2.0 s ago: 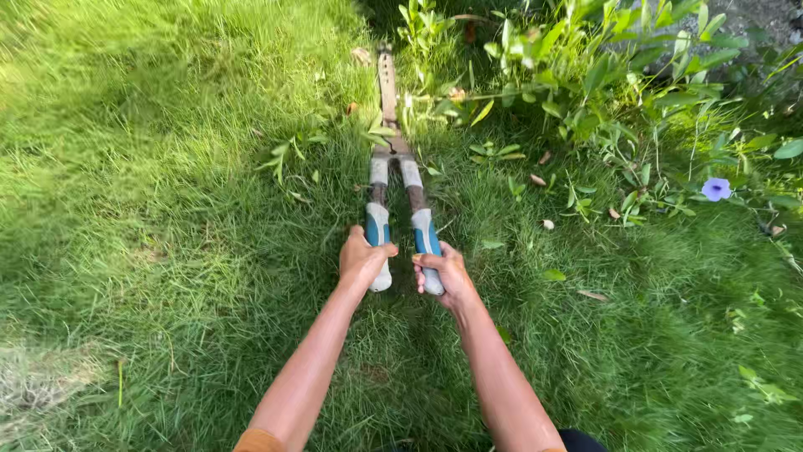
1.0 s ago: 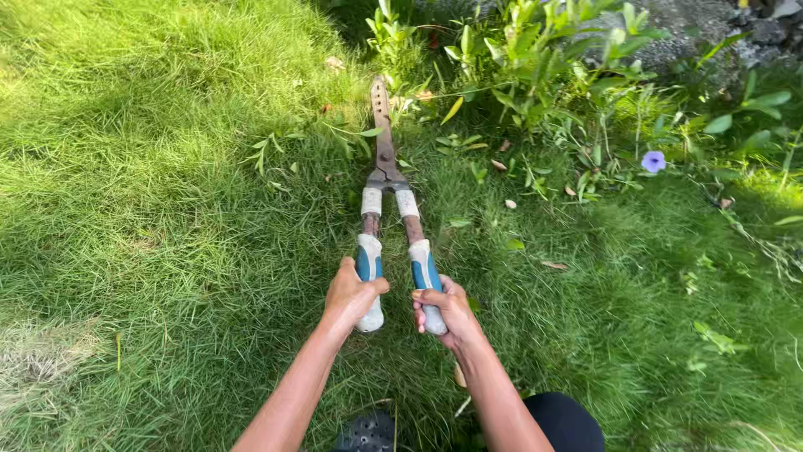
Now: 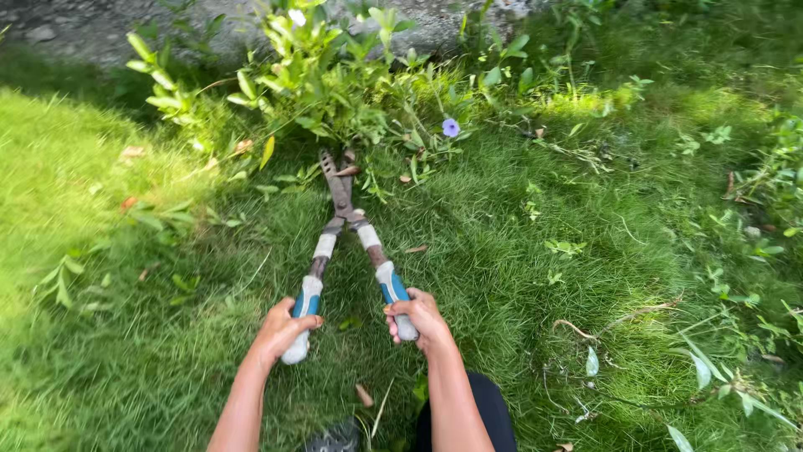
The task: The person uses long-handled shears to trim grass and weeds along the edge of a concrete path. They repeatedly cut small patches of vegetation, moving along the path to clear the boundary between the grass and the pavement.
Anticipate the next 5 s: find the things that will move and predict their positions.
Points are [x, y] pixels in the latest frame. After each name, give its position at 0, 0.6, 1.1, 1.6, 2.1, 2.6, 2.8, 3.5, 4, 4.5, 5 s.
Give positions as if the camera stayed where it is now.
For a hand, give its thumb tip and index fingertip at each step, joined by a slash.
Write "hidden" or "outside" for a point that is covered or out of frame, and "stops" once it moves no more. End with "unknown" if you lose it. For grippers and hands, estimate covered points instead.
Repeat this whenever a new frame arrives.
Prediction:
long-handled shears with blue and white grips: [344, 213] [354, 207] [338, 180] [341, 187] [331, 214] [298, 191] [288, 180] [280, 191] [311, 186] [299, 165] [311, 157]
left hand: [319, 324]/[309, 316] [315, 315]/[305, 303] [316, 282]/[305, 271] [315, 294]/[303, 279] [294, 341]/[284, 326] [277, 303]/[267, 292] [265, 289]/[257, 278] [306, 298]/[295, 295] [298, 299]/[288, 290] [255, 271]/[250, 260] [303, 259]/[293, 252]
right hand: [390, 310]/[392, 302] [411, 303]/[413, 296] [394, 268]/[398, 257] [394, 280]/[400, 267] [420, 312]/[418, 296] [364, 284]/[366, 274] [356, 261]/[359, 253] [323, 292]/[334, 276] [367, 288]/[371, 275] [365, 256]/[369, 248] [352, 249]/[361, 237]

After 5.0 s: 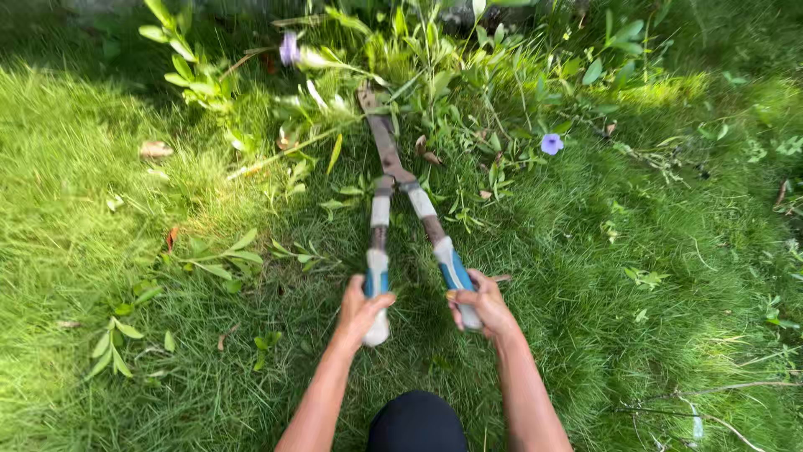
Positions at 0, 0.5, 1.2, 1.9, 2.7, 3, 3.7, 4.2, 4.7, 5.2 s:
long-handled shears with blue and white grips: [395, 176] [405, 208] [415, 182] [439, 171] [397, 188] [392, 170] [386, 133] [442, 168] [429, 163] [426, 154]
left hand: [388, 299]/[369, 284] [400, 348]/[384, 331] [387, 304]/[361, 284] [421, 297]/[392, 274] [375, 313]/[352, 300] [357, 294]/[342, 279] [386, 240]/[367, 234] [403, 286]/[385, 266] [386, 281]/[370, 261] [422, 269]/[399, 256]
right hand: [454, 299]/[455, 277] [466, 347]/[470, 321] [483, 294]/[479, 280] [475, 296]/[473, 281] [465, 298]/[459, 281] [466, 277]/[460, 260] [425, 236]/[425, 225] [472, 291]/[470, 276] [502, 267]/[499, 257] [468, 266]/[467, 254]

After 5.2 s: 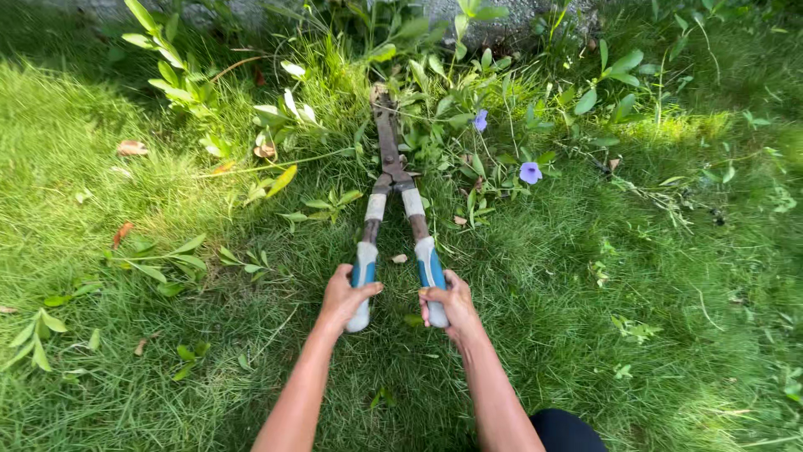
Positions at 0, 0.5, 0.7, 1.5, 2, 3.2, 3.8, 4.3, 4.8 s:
long-handled shears with blue and white grips: [393, 173] [449, 195] [445, 183] [443, 184] [487, 193] [475, 297] [484, 285] [501, 250] [505, 241]
left hand: [378, 292]/[359, 276] [373, 311]/[366, 291] [382, 289]/[372, 270] [408, 295]/[397, 282] [429, 316]/[415, 293] [374, 413]/[371, 369] [376, 407]/[372, 363] [421, 356]/[414, 320] [459, 355]/[447, 338]
right hand: [423, 294]/[427, 281] [484, 336]/[487, 323] [483, 306]/[486, 297] [462, 306]/[466, 290] [495, 338]/[501, 322] outside/[518, 433] outside/[546, 432] [521, 394]/[521, 377] [483, 369]/[493, 357]

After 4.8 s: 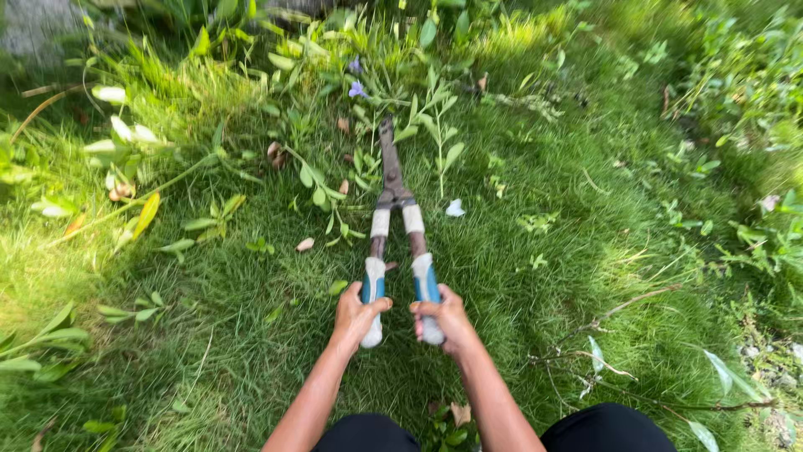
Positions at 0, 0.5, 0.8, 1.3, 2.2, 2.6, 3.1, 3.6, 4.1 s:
long-handled shears with blue and white grips: [394, 191] [431, 170] [438, 148] [432, 133] [472, 164] [482, 161] [438, 134] [384, 128] [388, 129]
left hand: [392, 311]/[378, 300] [381, 277]/[366, 252] [393, 244]/[384, 230] [412, 219]/[401, 212] [398, 237]/[390, 213] [442, 241]/[429, 228] [403, 235]/[392, 223] [351, 238]/[333, 220] [350, 231]/[332, 212]
right hand: [413, 314]/[421, 299] [457, 295]/[458, 284] [464, 257]/[467, 249] [432, 224]/[435, 221] [470, 278]/[474, 269] [468, 261]/[473, 257] [456, 241]/[463, 234] [440, 245]/[438, 237] [430, 248]/[428, 241]

